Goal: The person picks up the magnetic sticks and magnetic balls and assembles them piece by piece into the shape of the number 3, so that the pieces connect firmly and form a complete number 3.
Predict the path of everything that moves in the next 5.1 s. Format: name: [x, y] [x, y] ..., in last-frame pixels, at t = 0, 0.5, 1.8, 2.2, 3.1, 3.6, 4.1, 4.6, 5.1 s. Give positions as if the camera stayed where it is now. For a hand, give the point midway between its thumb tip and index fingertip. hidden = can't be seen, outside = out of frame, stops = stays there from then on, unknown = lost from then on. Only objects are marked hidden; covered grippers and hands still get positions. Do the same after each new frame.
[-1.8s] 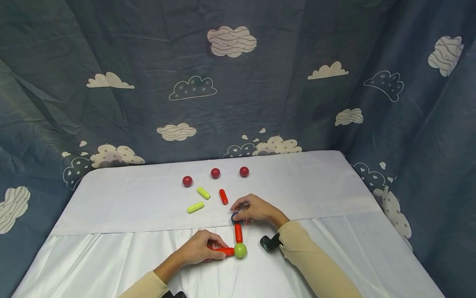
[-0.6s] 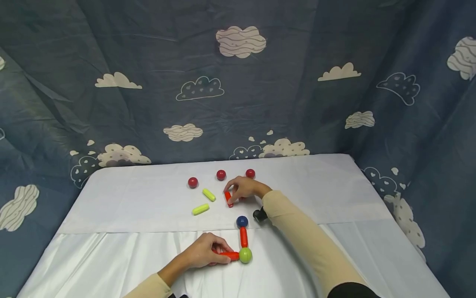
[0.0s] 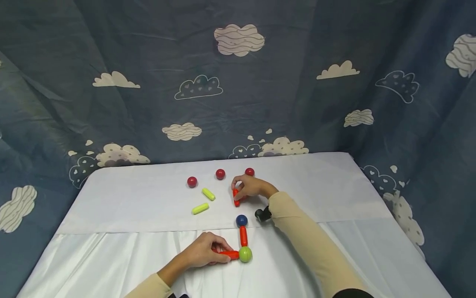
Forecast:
red magnetic stick: [236, 197] [238, 198] [241, 206] stops
red magnetic ball: [249, 172] [249, 172] [249, 172] [249, 172] [249, 172] [249, 173] [250, 174] [244, 186] [239, 192]
right hand: [240, 194] [242, 194] [245, 201] [245, 201] [260, 173] [254, 170] [255, 172] [248, 183] [244, 189]

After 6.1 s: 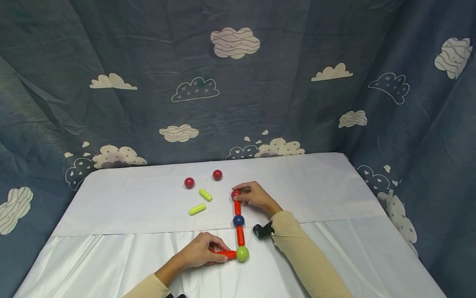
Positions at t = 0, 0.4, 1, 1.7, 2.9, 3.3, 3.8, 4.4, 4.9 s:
left hand: [236, 255] [236, 255] [236, 254] [236, 254] [236, 254] [233, 247] [214, 200] [214, 196] [220, 196]
right hand: [240, 193] [240, 193] [241, 193] [247, 202] [244, 205] stops

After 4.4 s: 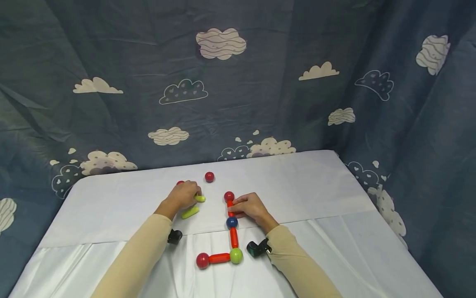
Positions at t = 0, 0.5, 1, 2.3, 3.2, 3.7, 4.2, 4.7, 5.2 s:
yellow-green magnetic stick: [199, 198] [203, 197] [211, 197] [216, 198] stops
red magnetic ball: [181, 184] [181, 184] [181, 184] [181, 184] [181, 185] [180, 187] [182, 190] [184, 195] [193, 198]
left hand: [206, 198] [212, 198] [220, 198] [226, 199] [195, 183] [192, 186] [192, 188] [197, 195] [202, 197]

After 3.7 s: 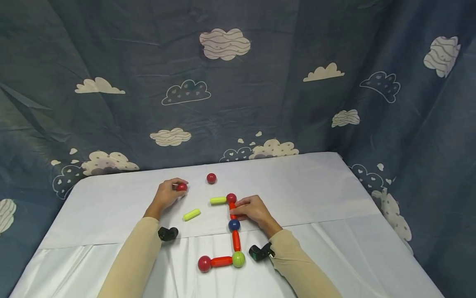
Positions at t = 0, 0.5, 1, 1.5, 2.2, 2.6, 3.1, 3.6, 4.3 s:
red magnetic ball: [181, 188] [184, 192] [186, 197] [195, 200] [202, 201] stops
left hand: [194, 187] [194, 190] [199, 196] [204, 199] [213, 200] [215, 201] [213, 201] [202, 209] [203, 213]

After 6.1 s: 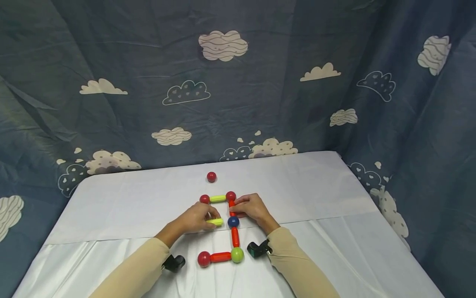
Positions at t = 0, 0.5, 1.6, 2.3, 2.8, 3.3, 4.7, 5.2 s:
red magnetic ball: [211, 177] [211, 177] [211, 177] [211, 177] [205, 179] [194, 188] [204, 225] [204, 226]
left hand: [225, 223] [229, 223] [223, 197] [220, 178] [215, 179] [204, 187] [215, 225] [214, 225]

